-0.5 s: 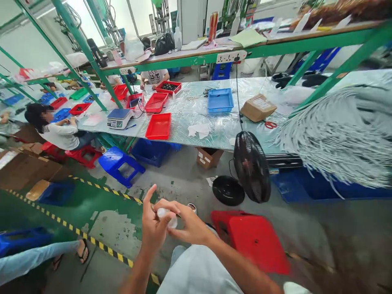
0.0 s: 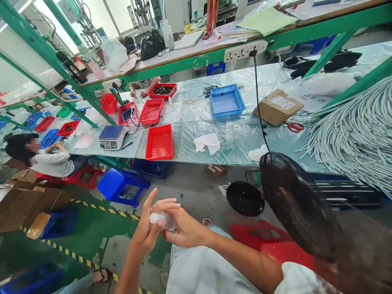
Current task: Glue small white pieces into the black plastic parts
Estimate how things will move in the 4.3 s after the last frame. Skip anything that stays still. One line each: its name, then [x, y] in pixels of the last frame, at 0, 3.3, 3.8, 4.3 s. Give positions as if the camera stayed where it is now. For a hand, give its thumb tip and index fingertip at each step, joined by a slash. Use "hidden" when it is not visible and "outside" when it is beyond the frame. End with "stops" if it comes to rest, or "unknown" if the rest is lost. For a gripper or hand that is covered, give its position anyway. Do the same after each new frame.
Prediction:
right hand: [166, 235]/[152, 222] [164, 111]/[165, 114] unknown

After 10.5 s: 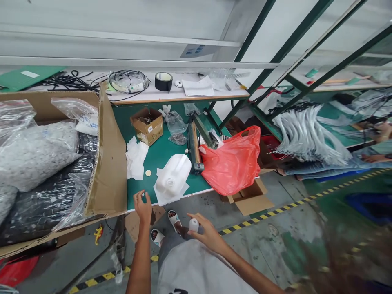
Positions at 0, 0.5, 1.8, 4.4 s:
small translucent squeeze bottle: [194, 226] [202, 221] [194, 229] hidden
translucent round jug plug: [168, 181] [168, 182] [184, 233] hidden
left hand: [146, 189]/[144, 189] [174, 183]/[171, 177] [194, 228]/[188, 217] unknown
right hand: [189, 232]/[183, 216] [197, 225]/[191, 211] [190, 239]/[172, 219] unknown

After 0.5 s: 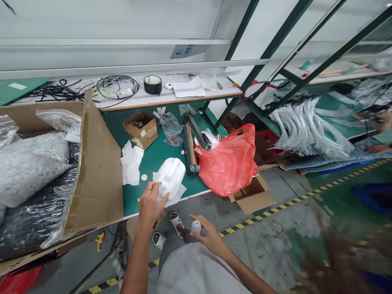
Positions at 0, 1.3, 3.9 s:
small translucent squeeze bottle: [196, 228] [185, 239] hidden
translucent round jug plug: [160, 189] [175, 244] hidden
left hand: [165, 191]/[163, 185] [185, 239]/[178, 227] unknown
right hand: [191, 233]/[186, 218] [181, 250]/[163, 230] unknown

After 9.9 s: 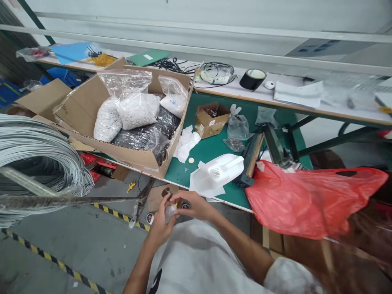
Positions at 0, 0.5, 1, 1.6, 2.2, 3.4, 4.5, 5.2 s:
small translucent squeeze bottle: [169, 212] [169, 208] [171, 205] [170, 193] [177, 176] hidden hidden hidden
small yellowish nozzle cap: [174, 207] [173, 201] [175, 200] [173, 190] [176, 176] hidden hidden hidden
translucent round jug plug: hidden hidden hidden hidden [194, 199] [200, 178] hidden hidden
round white jug cap: [191, 160] [191, 160] [191, 160] [191, 160] [191, 160] [192, 155] [209, 165] [218, 165]
left hand: [176, 212]/[170, 194] [176, 208]/[170, 191] [177, 203]/[170, 185] [173, 193]/[170, 182] [182, 174]/[180, 171] [199, 154]/[196, 150] [221, 169]/[220, 163] [210, 162]/[204, 153]
right hand: [171, 213]/[168, 203] [168, 207]/[163, 195] [173, 203]/[169, 192] [172, 191]/[176, 187] [191, 193]/[195, 193] unknown

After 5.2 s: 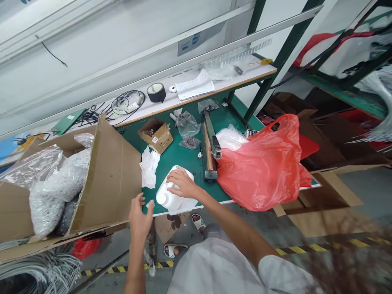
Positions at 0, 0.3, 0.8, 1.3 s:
left hand: [150, 201]/[145, 193] [163, 201]/[164, 195] [164, 202]/[165, 196] [158, 205]/[167, 204]

